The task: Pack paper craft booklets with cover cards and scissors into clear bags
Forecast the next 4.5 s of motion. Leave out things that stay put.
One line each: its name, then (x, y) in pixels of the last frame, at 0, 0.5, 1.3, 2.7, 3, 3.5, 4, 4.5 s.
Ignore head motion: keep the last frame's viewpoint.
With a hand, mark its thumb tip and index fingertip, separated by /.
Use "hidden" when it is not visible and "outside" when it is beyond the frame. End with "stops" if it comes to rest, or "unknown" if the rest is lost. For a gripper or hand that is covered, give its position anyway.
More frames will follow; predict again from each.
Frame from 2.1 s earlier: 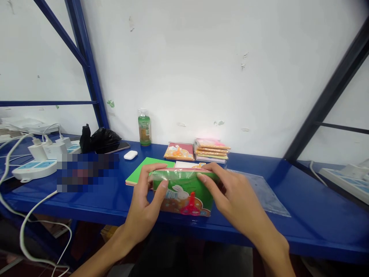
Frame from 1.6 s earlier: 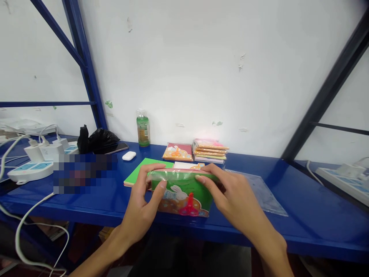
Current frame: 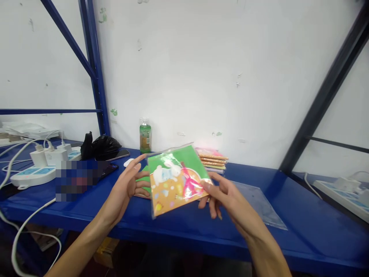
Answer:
clear bag packed with green craft booklet: (178, 179) (214, 157) (175, 160) stops
stack of colored craft sheets: (143, 182) (143, 182) (154, 184) (156, 214) (156, 225) (155, 230) (154, 229) (153, 227)
left hand: (145, 163)/(148, 155) (149, 169)/(152, 169) (146, 178)/(143, 170) (161, 212)/(161, 188) (164, 221)/(161, 191) (163, 227)/(149, 193) (152, 205)/(149, 198) (144, 186)/(144, 190)
right hand: (203, 180)/(197, 175) (234, 167)/(231, 168) (200, 179)/(197, 181) (187, 216)/(195, 231) (188, 231)/(206, 262) (184, 239)/(196, 258) (184, 240)/(198, 257) (195, 242)/(200, 238)

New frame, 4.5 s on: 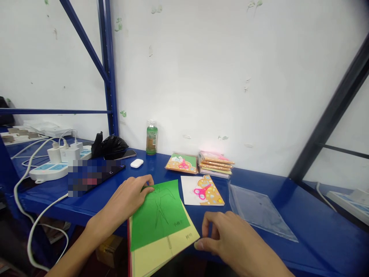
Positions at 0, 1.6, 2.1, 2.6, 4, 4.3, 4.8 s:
stack of colored craft sheets: (161, 227) (174, 205) (163, 201) (181, 202) stops
left hand: (151, 186)/(151, 190) (146, 164)/(153, 188) (153, 181)/(151, 182) (166, 193)/(173, 180) (182, 191)/(170, 186) (181, 191)/(171, 187) (179, 190)/(170, 180)
right hand: (201, 246)/(206, 242) (218, 198)/(191, 187) (182, 218)/(183, 184) (191, 192)/(191, 173) (190, 187)/(187, 184) (189, 188)/(187, 183) (187, 184)/(189, 176)

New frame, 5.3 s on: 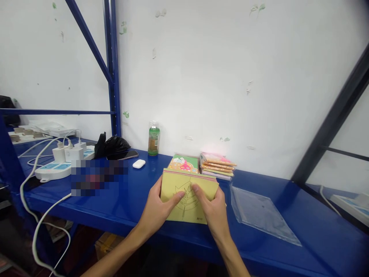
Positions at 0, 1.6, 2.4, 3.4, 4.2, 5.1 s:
left hand: (184, 190)/(178, 176) (189, 196)/(185, 186) stops
right hand: (195, 183)/(197, 177) (203, 202)/(194, 191) (202, 198)/(193, 186) (209, 199)/(205, 184) unknown

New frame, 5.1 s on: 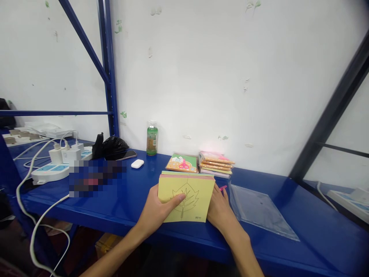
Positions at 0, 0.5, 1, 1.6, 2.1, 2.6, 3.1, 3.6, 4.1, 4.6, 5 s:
orange and white rabbit cover card: hidden hidden hidden hidden hidden hidden hidden hidden hidden (195, 168) (203, 171)
pink scissors: hidden (222, 188) (222, 188) (215, 189) (214, 189) (215, 187) (215, 187) hidden hidden hidden (224, 205)

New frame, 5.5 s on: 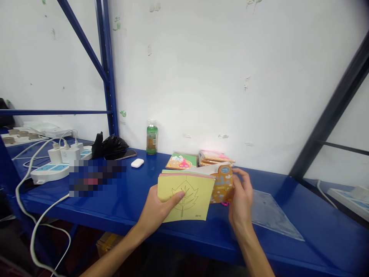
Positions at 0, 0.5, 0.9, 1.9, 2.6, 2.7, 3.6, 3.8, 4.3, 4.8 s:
orange and white rabbit cover card: (214, 178) (215, 179) (218, 178) (221, 177) (219, 177) (220, 177) (225, 178) (225, 178) (222, 178) (220, 178)
right hand: (231, 173)/(233, 171) (229, 175)/(220, 186) (241, 172)/(225, 176) (246, 170)/(230, 164) (244, 170)/(227, 165) (247, 169)/(229, 165) (257, 168)/(236, 172) (256, 167)/(235, 172) (247, 168)/(232, 174) (244, 168)/(228, 173)

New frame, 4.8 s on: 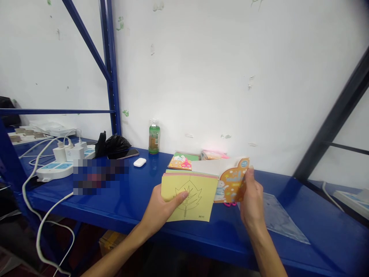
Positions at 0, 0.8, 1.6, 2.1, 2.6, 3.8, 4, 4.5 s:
orange and white rabbit cover card: (223, 178) (222, 178) (221, 178) (219, 178) (220, 177) (222, 182) (212, 185) (201, 193)
right hand: (248, 168)/(231, 174) (247, 168)/(230, 170) (245, 168)/(228, 175) (244, 168)/(227, 176) (244, 169)/(230, 180) (240, 168)/(235, 188) (225, 177)/(220, 190) (208, 194)/(200, 182)

